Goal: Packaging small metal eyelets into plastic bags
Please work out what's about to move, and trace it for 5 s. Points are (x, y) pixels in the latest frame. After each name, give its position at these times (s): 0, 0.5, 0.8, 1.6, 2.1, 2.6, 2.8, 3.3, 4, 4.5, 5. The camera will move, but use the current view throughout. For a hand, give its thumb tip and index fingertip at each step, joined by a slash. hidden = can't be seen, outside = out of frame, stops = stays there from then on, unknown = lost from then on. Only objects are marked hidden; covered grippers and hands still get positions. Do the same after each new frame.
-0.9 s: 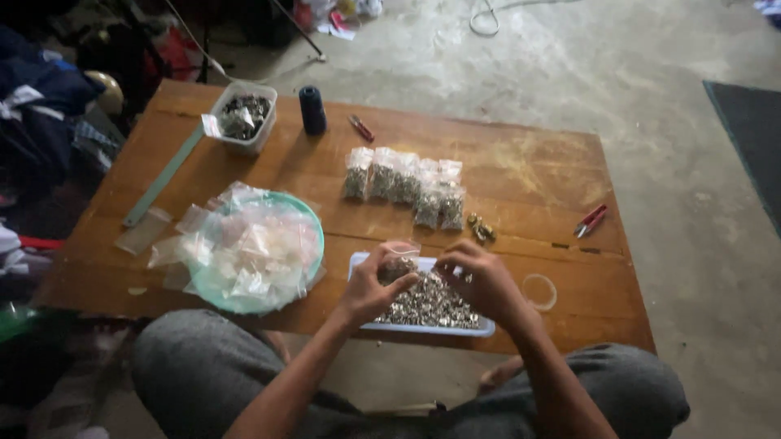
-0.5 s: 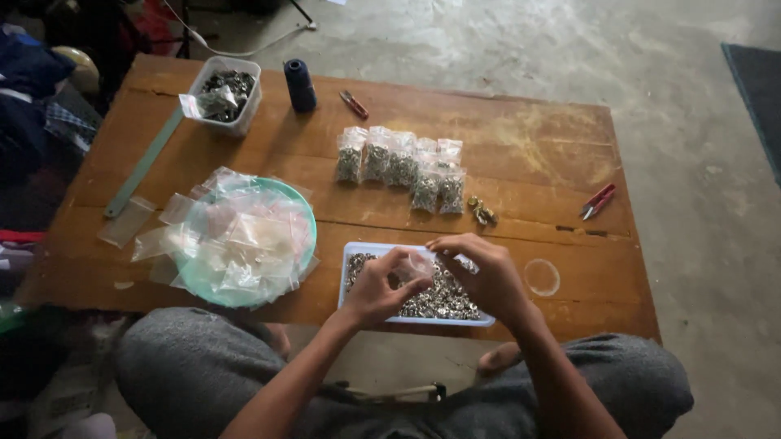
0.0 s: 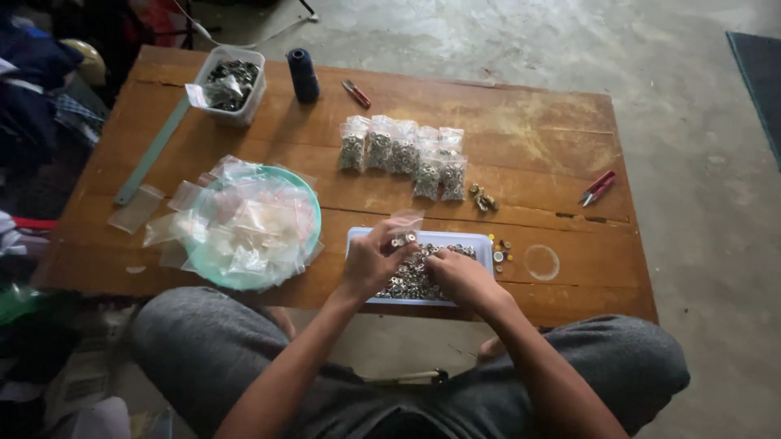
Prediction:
small clear plastic zip bag: (402, 234) (419, 260) (432, 266) (406, 263) (402, 274) (416, 285) (415, 281) (415, 283) (415, 287) (393, 275) (397, 264)
left hand: (429, 242)/(414, 221) (433, 263)/(422, 246) (442, 277)/(441, 256) (425, 255)/(427, 249) (419, 268)/(414, 265) (425, 285)/(424, 275) (425, 287)/(425, 277) (426, 289)/(425, 275) (430, 298)/(426, 276) (414, 268)/(412, 259) (423, 284)/(412, 253)
right hand: (442, 283)/(432, 270) (452, 264)/(444, 253) (450, 259)/(439, 257) (440, 290)/(433, 280) (443, 278)/(440, 270) (435, 277)/(431, 268) (431, 282)/(428, 267) (427, 278)/(427, 271) (429, 279)/(425, 271) (435, 292)/(435, 279) (438, 282)/(433, 277)

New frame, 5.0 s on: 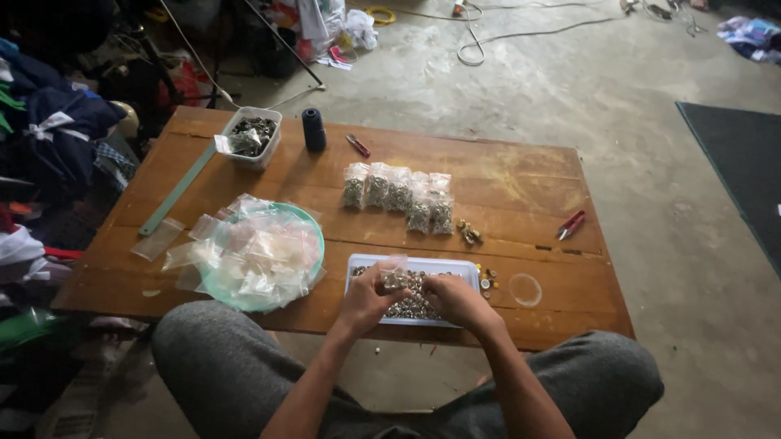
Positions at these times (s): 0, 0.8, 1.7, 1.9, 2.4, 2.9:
small clear plastic zip bag: (393, 277) (407, 287) (415, 297) (414, 303) (408, 293) (387, 278)
left hand: (416, 294)/(406, 268) (421, 302)/(413, 282) (419, 306)/(419, 286) (419, 311)/(417, 290) (405, 305)/(415, 288) (403, 291)/(399, 269)
right hand: (430, 299)/(425, 295) (433, 275)/(429, 271) (427, 288)/(429, 288) (425, 294)/(422, 293) (421, 285)/(423, 279) (438, 299)/(432, 298)

